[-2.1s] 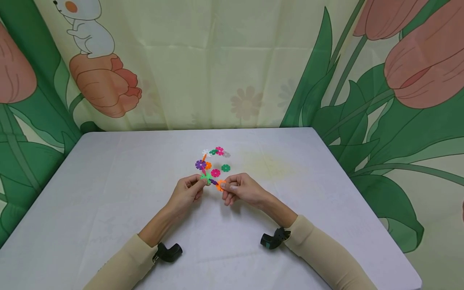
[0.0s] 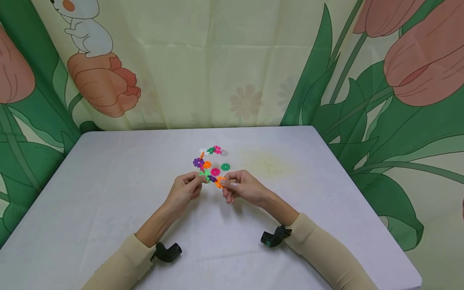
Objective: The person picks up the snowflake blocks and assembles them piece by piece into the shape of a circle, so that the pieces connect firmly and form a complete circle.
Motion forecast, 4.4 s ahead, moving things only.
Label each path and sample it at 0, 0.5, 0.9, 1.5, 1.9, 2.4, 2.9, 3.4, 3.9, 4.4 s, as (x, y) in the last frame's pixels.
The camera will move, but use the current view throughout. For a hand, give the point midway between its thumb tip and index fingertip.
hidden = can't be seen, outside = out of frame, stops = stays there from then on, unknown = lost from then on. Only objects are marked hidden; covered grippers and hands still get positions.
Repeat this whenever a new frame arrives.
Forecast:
curved chain of multicolored snowflake blocks: (198, 163) (197, 163) (197, 163) (199, 164) (203, 162) (204, 160) (204, 158) (205, 155) (203, 151) (203, 152)
purple snowflake block: (212, 179) (212, 180) (213, 179) (212, 178) (213, 179) (212, 177) (211, 175) (209, 172) (205, 170) (205, 170)
orange snowflake block: (220, 183) (219, 183) (220, 181) (220, 181) (220, 184) (218, 181) (216, 180) (215, 179) (211, 176) (211, 177)
left hand: (208, 181) (208, 182) (209, 182) (209, 182) (210, 181) (211, 182) (218, 187) (214, 184) (210, 181) (210, 180)
right hand: (223, 188) (222, 188) (223, 187) (222, 186) (222, 189) (221, 188) (219, 188) (219, 188) (231, 170) (229, 167)

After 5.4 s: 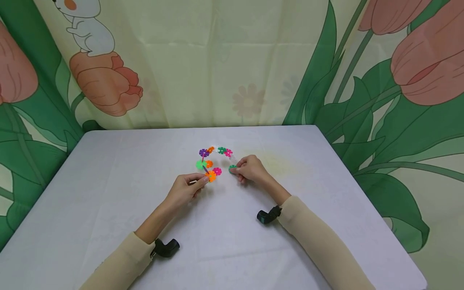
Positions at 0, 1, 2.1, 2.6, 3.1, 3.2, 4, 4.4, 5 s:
dark green snowflake block: (233, 168) (225, 178) (222, 179) stops
right hand: (236, 171) (229, 182) (226, 184) stops

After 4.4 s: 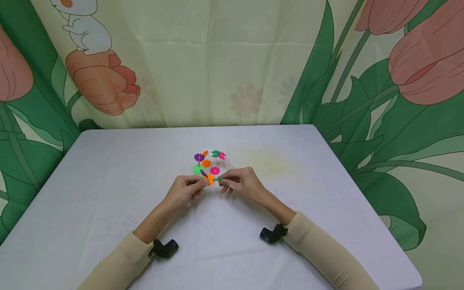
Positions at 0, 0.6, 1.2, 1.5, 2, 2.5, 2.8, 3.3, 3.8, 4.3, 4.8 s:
curved chain of multicolored snowflake blocks: (199, 157) (199, 158) (198, 159) (199, 157) (204, 154) (207, 153) (202, 148) stops
purple snowflake block: (203, 172) (203, 174) (203, 175) (203, 173) (205, 169) (205, 168) (199, 164) (196, 160) stops
orange snowflake block: (210, 180) (210, 181) (210, 181) (210, 180) (210, 177) (208, 174) (202, 171) (198, 167) stops
dark green snowflake block: (218, 179) (217, 180) (217, 180) (218, 180) (217, 178) (215, 177) (210, 173) (207, 170) stops
light green snowflake block: hidden hidden hidden hidden hidden hidden (206, 178) (206, 178) (208, 178) (214, 175) (219, 172)
left hand: (209, 185) (209, 186) (209, 187) (209, 186) (211, 182) (210, 182) (205, 178) (202, 175) stops
right hand: (221, 183) (221, 184) (220, 186) (220, 185) (220, 184) (218, 183) (214, 182) (207, 179) (208, 180) (217, 179) (222, 176)

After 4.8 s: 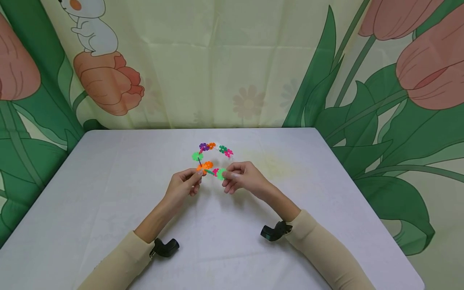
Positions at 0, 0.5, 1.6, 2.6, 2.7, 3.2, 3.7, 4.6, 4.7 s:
curved chain of multicolored snowflake blocks: (204, 147) (204, 148) (204, 154) (202, 157) (202, 157) (202, 156) (205, 151) (210, 145) (210, 145)
light green snowflake block: (222, 174) (220, 177) (218, 181) (217, 182) (217, 182) (217, 182) (216, 179) (212, 175) (212, 175)
left hand: (205, 175) (206, 176) (206, 179) (206, 181) (206, 181) (207, 181) (207, 177) (215, 183) (214, 183)
right hand: (224, 178) (223, 180) (223, 184) (222, 185) (222, 185) (221, 184) (220, 182) (216, 182) (216, 182)

